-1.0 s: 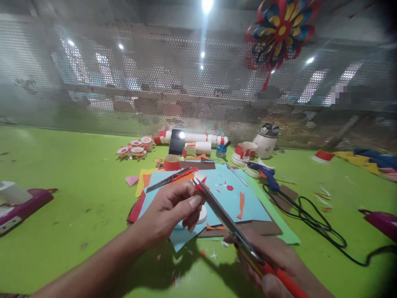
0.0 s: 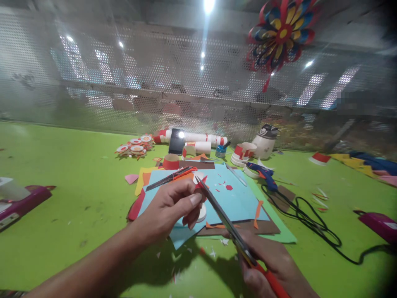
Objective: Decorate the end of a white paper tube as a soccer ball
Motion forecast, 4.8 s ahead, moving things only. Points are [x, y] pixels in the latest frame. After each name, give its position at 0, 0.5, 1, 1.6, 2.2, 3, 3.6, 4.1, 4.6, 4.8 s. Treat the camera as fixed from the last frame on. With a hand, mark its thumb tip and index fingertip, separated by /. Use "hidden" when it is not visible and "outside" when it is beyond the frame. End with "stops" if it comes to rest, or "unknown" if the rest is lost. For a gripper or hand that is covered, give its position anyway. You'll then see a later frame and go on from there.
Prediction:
large scissors with red and yellow handles: [244, 251] [245, 253] [253, 241] [299, 284] [300, 285] [302, 286] [300, 285] [303, 287] stops
small red paper piece with white back: [202, 183] [202, 184] [204, 193] [210, 224] [212, 226] stops
small brown hexagon template: [199, 193] [199, 194] [198, 196] [208, 229] stops
left hand: [201, 196]/[194, 209] [202, 195]/[195, 209] [200, 198]/[189, 208] [209, 235]/[192, 240] [210, 237]/[196, 239] stops
right hand: [238, 278]/[223, 252] [237, 273]/[229, 258] [250, 267]/[245, 262] outside/[269, 269] outside/[255, 275] outside/[270, 296] outside/[257, 269] outside/[258, 280] outside outside/[277, 297]

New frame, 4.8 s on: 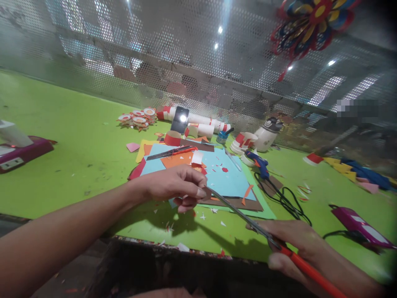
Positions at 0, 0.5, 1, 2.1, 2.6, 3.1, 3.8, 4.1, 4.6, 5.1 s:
large scissors with red and yellow handles: [275, 243] [264, 200] [226, 173] hidden hidden hidden [225, 190] stops
small red paper piece with white back: [207, 190] hidden hidden [201, 162] [206, 169] [207, 170] [203, 167] [204, 167] [205, 166] [202, 162]
small brown hexagon template: [206, 194] [207, 188] [212, 179] [202, 164] [209, 172] [212, 175] stops
left hand: [208, 199]/[194, 198] [209, 192]/[195, 195] [213, 181]/[201, 191] [208, 168]/[200, 175] [203, 177]/[203, 177] [210, 174]/[204, 175] [205, 172]/[200, 167] [204, 174]/[202, 169] [205, 170]/[200, 168] [204, 168]/[197, 163]
right hand: [270, 260]/[253, 248] [257, 205]/[251, 195] [225, 178]/[225, 170] [203, 166]/[202, 169] [209, 168]/[209, 174] [206, 176]/[205, 172] [214, 172]/[215, 162] [209, 173]/[209, 164] [209, 174]/[208, 168] [213, 172]/[212, 163]

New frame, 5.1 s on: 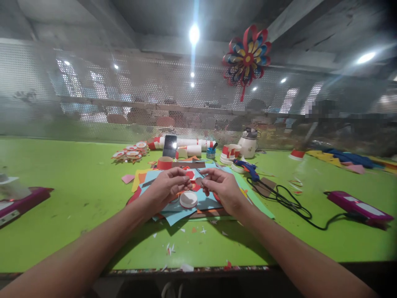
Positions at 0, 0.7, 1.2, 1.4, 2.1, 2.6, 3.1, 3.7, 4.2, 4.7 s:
small red paper piece with white back: [190, 175] [190, 173] [195, 179] [196, 183] [196, 182] [194, 185] [194, 187] [194, 182] [195, 181] [195, 178]
small brown hexagon template: [199, 181] [201, 184] [206, 200] stops
left hand: [192, 180]/[187, 177] [190, 174]/[190, 176] [195, 179]/[195, 184] [196, 182]/[196, 187] [194, 184]/[194, 187] [195, 186]/[191, 192] [196, 186]/[190, 193] [194, 180]/[190, 188] [187, 175]/[192, 184] [197, 179]/[200, 183]
right hand: [201, 181]/[200, 174] [202, 188]/[198, 186] [202, 179]/[200, 181] [199, 184]/[201, 185] [198, 182]/[201, 184] [193, 185]/[199, 187] [194, 185]/[199, 188] [200, 175]/[200, 188] [197, 183]/[200, 188] [196, 181]/[196, 184]

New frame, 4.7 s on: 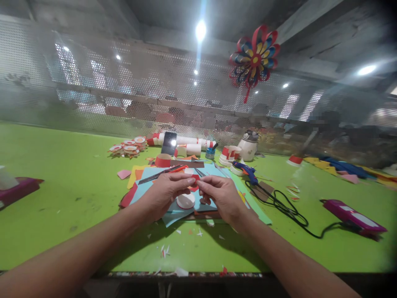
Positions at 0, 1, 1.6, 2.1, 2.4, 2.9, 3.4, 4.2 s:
large scissors with red and yellow handles: hidden [217, 188] [224, 174] [217, 178] [217, 184] [218, 185] [217, 185] [215, 182]
small red paper piece with white back: [195, 179] [185, 167] [185, 162] [188, 164] stops
left hand: [197, 180]/[200, 184] [183, 160]/[182, 164] [190, 161]/[188, 167] [193, 163]/[191, 173] [191, 167]/[190, 176] [191, 167]/[191, 175] stops
right hand: [196, 182]/[196, 185] [219, 193]/[217, 186] [227, 184]/[220, 176] [225, 185]/[217, 194] [225, 192]/[219, 200] [225, 197]/[215, 200] [222, 199]/[213, 200] [220, 194]/[205, 193]

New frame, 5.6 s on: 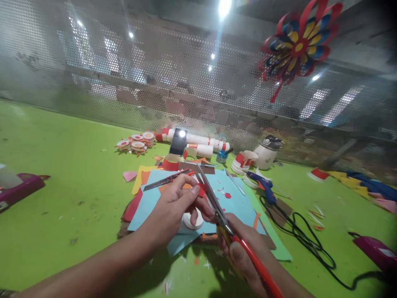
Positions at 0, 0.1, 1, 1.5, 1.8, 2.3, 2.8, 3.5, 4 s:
large scissors with red and yellow handles: [224, 223] [224, 224] [226, 224] [225, 223] [234, 206] [230, 202] [230, 207] stops
small red paper piece with white back: [201, 190] [201, 191] [201, 191] [200, 190] [198, 187] [198, 185] [207, 197] [213, 198] [214, 206]
left hand: [203, 187]/[198, 191] [203, 188]/[198, 192] [204, 188]/[196, 194] [202, 185]/[199, 189] [200, 186]/[198, 189] [198, 185]/[197, 186] [209, 198]/[207, 197] [210, 202]/[207, 203] [214, 205]/[215, 216]
right hand: [228, 241]/[210, 227] [226, 242]/[211, 228] [226, 245]/[211, 227] [228, 243]/[210, 229] [224, 212]/[224, 208] [232, 209]/[230, 199] [219, 201]/[215, 204] [218, 201]/[217, 202] [220, 208]/[213, 197]

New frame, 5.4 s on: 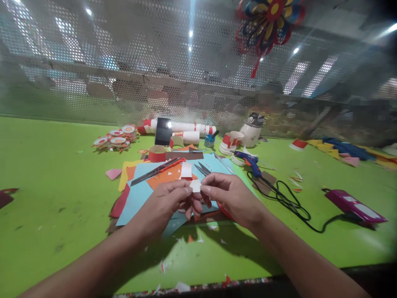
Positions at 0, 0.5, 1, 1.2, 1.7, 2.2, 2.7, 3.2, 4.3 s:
small red paper piece with white back: [195, 186] [196, 186] [195, 188] [193, 185] [196, 187] [197, 193] [195, 186] [196, 188] [168, 165]
left hand: [196, 189]/[202, 204] [187, 180]/[194, 190] [194, 188]/[192, 196] [191, 185]/[189, 193] [193, 187]/[193, 199] [198, 189]/[193, 201] [193, 185]/[193, 194] [194, 184]/[195, 195] [172, 161]/[170, 170]
right hand: [200, 190]/[202, 193] [201, 189]/[202, 192] [199, 190]/[201, 194] [203, 181]/[203, 191] [201, 192]/[203, 195] [200, 193]/[202, 197] [203, 186]/[205, 195] [200, 193]/[202, 197] [231, 196]/[222, 181]

